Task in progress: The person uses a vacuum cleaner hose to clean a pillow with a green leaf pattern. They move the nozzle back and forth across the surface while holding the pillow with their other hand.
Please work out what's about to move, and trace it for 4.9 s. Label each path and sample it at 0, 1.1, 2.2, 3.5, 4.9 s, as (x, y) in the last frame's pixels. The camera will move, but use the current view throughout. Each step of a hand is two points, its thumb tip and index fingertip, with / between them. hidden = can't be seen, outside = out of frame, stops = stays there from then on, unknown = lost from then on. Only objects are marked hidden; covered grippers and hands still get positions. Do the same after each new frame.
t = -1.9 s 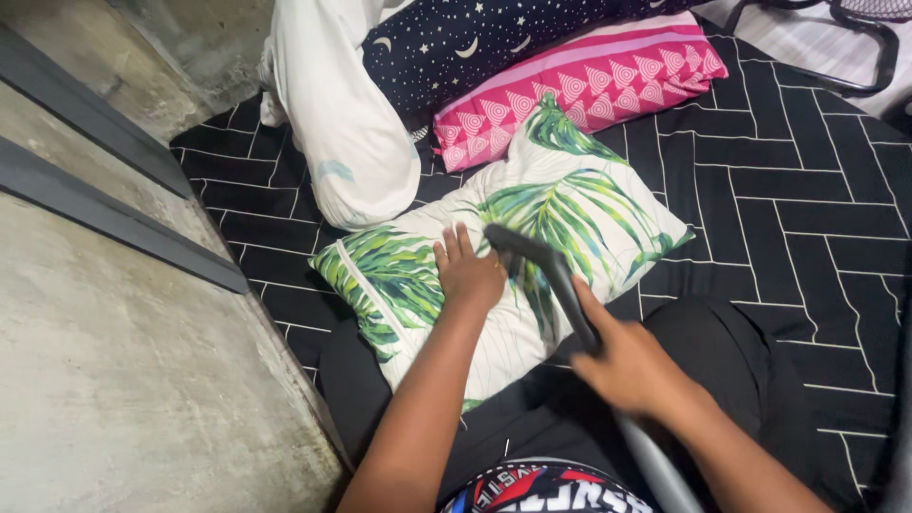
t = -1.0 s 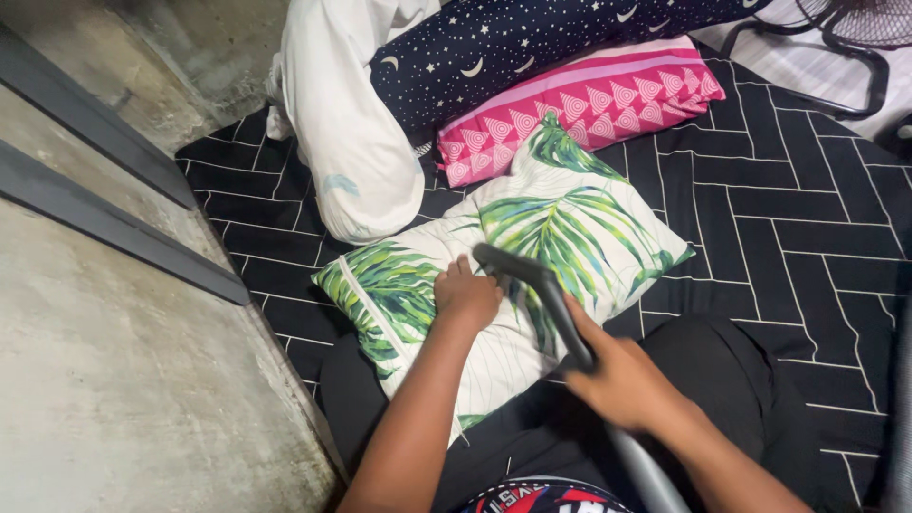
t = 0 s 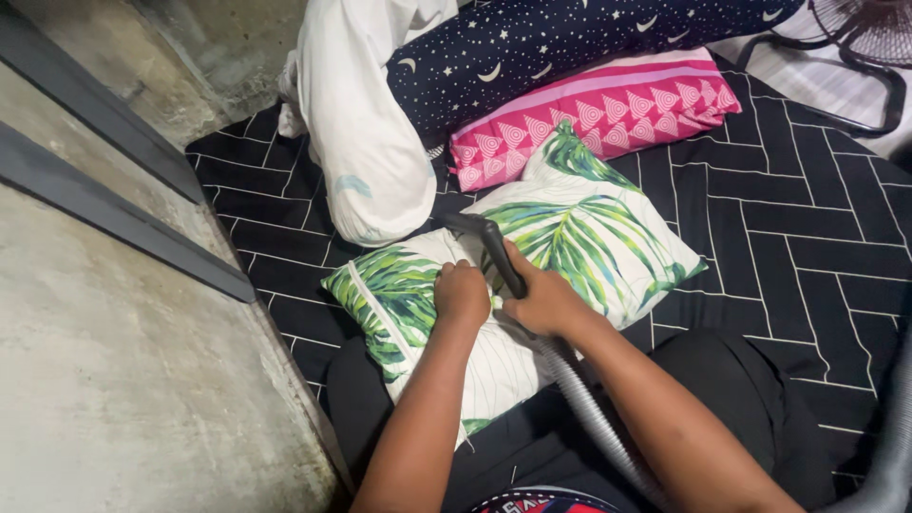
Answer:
grey vacuum hose with black nozzle: (507, 271) (610, 365) (539, 268) (595, 334) (624, 328)
left hand: (478, 289)/(475, 283) (480, 288)/(480, 289) (490, 298)/(505, 287) (518, 305)/(512, 286) (526, 296)/(546, 282)
right hand: (510, 304)/(507, 234) (619, 427)/(613, 329) (543, 308)/(547, 236) (595, 379)/(604, 295) (624, 379)/(633, 296)

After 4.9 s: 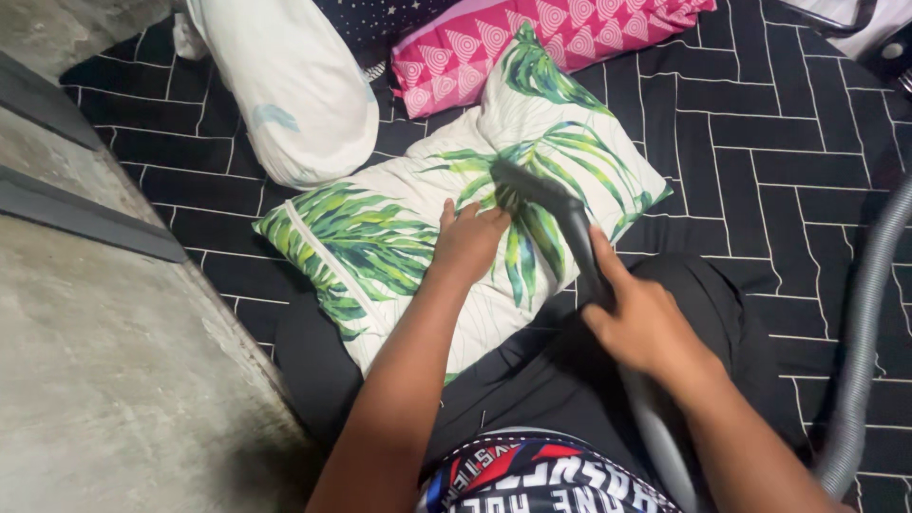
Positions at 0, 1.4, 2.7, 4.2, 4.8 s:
grey vacuum hose with black nozzle: (587, 259) (569, 213) (473, 243) (526, 206) (507, 240)
left hand: (485, 234)/(505, 216) (518, 246)/(515, 215) (470, 308)/(451, 211) (493, 261)/(519, 178) (469, 299)/(501, 214)
right hand: (589, 312)/(596, 224) (570, 257)/(581, 172) (539, 222)/(572, 170) (542, 227)/(601, 170) (543, 226)/(599, 171)

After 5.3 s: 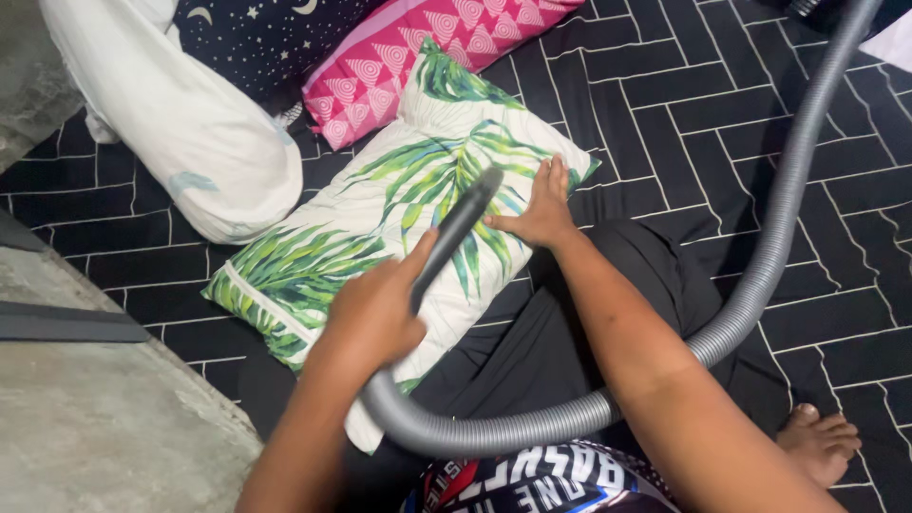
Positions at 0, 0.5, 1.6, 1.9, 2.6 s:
grey vacuum hose with black nozzle: (436, 256) (490, 203) (468, 241) (491, 216) (497, 222)
left hand: (408, 321)/(427, 229) (467, 245)/(487, 177) (438, 293)/(462, 215) (460, 263)/(492, 184) (463, 268)/(499, 192)
right hand: (488, 224)/(553, 162) (495, 228)/(555, 165) (505, 226)/(561, 166) (505, 228)/(566, 163) (508, 228)/(571, 164)

